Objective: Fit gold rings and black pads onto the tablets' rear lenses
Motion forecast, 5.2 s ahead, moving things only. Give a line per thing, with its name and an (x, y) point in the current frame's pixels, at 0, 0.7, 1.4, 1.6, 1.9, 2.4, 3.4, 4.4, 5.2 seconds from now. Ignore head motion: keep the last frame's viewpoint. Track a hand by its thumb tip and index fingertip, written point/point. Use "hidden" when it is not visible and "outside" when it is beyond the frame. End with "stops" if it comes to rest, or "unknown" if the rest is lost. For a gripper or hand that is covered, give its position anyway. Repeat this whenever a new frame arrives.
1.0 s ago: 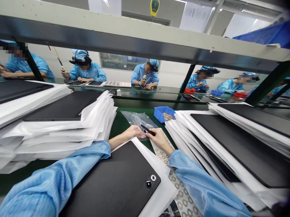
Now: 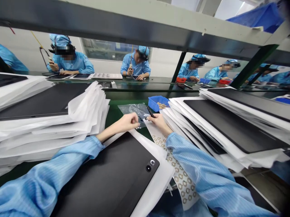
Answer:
black tweezers: (151, 113) (162, 152) (159, 154) (176, 147) (175, 158) (175, 158) (175, 159) (174, 156) (174, 156)
round black lens pad: (146, 119) (151, 162) (151, 162) (151, 162) hidden hidden hidden hidden hidden
left hand: (137, 127)/(135, 123) (148, 157)/(141, 156) (147, 157)/(140, 157) (140, 162)/(148, 163) (140, 165)/(153, 168) (138, 164)/(149, 169) (138, 164)/(148, 169) (138, 165)/(148, 170) (138, 165)/(146, 170)
right hand: (147, 117)/(149, 120) (152, 159)/(156, 163) (152, 162)/(160, 166) (165, 148)/(163, 160) (162, 153)/(159, 160) (159, 154)/(160, 159) stops

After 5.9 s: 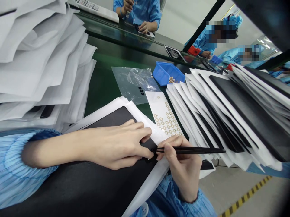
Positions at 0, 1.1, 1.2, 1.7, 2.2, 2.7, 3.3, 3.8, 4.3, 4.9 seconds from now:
black tweezers: (190, 150) (191, 149) (192, 149) (192, 149) (192, 148) (191, 146) (191, 147) (208, 157) (155, 72) (167, 89)
left hand: (137, 156)/(149, 161) (138, 156)/(149, 160) (138, 156)/(149, 160) (137, 156)/(150, 160) (138, 156)/(149, 160) (138, 155)/(150, 160) (138, 156)/(149, 160) (138, 155)/(144, 154) (137, 157)/(140, 153) (136, 118)/(133, 118)
right hand: (166, 144)/(168, 152) (166, 148)/(164, 149) (166, 148)/(164, 149) (166, 148)/(164, 149) (167, 148)/(165, 149) (167, 146)/(164, 148) (168, 148)/(165, 146) (188, 158)/(184, 160) (142, 77)/(144, 81) (155, 94)/(155, 100)

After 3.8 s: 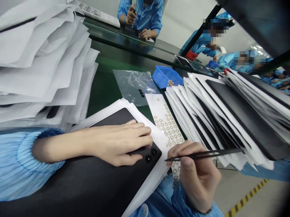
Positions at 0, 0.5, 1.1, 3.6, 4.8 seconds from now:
black tweezers: (204, 155) (155, 76) (166, 91) (175, 100) (180, 112)
black tablet on white sheet: (93, 175) (93, 175) (94, 168) outside outside
left hand: (139, 154)/(144, 153) (137, 156)/(140, 152) (136, 119)/(134, 118) (151, 124)/(149, 113) (155, 124)/(151, 123)
right hand: (186, 156)/(182, 158) (142, 81)/(144, 84) (155, 96)/(155, 102) (175, 88)/(164, 102) (175, 109)/(169, 117)

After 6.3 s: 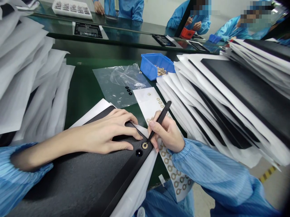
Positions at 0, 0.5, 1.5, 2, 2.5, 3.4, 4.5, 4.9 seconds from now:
black tweezers: (159, 122) (170, 124) (168, 127) (225, 21) (179, 32) (136, 82) (134, 86) (130, 88)
clear plastic bag of black pads: (121, 85) (121, 85) (121, 85) (121, 85) (121, 85) (121, 82) (123, 70) (121, 71)
gold ring sticker: (145, 145) (146, 144) (152, 157) (171, 32) hidden hidden hidden hidden
left hand: (132, 147)/(141, 141) (130, 156)/(148, 148) (132, 154)/(139, 145) (135, 158)/(139, 143) (132, 150)/(138, 137) (112, 86)/(108, 85) (128, 94)/(118, 91) (126, 86)/(126, 89)
right hand: (149, 122)/(155, 127) (157, 130)/(158, 131) (161, 129)/(162, 133) (195, 15)/(192, 28) (175, 30)/(172, 37) (130, 89)/(133, 91) (130, 90)/(134, 95) (127, 91)/(131, 95)

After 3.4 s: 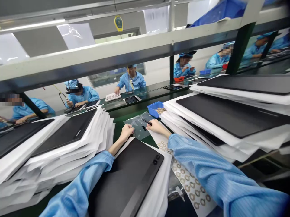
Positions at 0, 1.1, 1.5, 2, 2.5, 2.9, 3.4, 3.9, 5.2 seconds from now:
black tweezers: (148, 122) (147, 125) (145, 127) (143, 129) (150, 119) (149, 131) (163, 144) (161, 146) (172, 146)
clear plastic bag of black pads: (140, 124) (139, 118) (139, 119) (140, 119) (140, 123) stops
left hand: (135, 128)/(133, 128) (144, 130)/(138, 130) (142, 126)/(143, 127) (141, 126)/(142, 126) unknown
right hand: (145, 127)/(148, 128) (144, 128)/(148, 130) (144, 129)/(147, 131) (145, 131)/(146, 131) (146, 125)/(150, 127) (149, 143)/(152, 144) (159, 156)/(163, 156) (162, 158)/(162, 158) (164, 152)/(167, 150)

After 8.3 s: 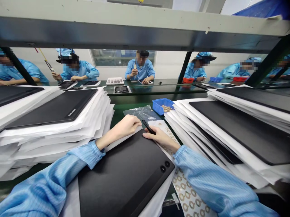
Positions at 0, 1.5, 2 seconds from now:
black tweezers: (149, 127) (167, 119) (177, 134)
black tablet on white sheet: (123, 178) (67, 104) (67, 104)
right hand: (143, 135)/(144, 135) (161, 112)/(159, 124) (167, 131)/(170, 136)

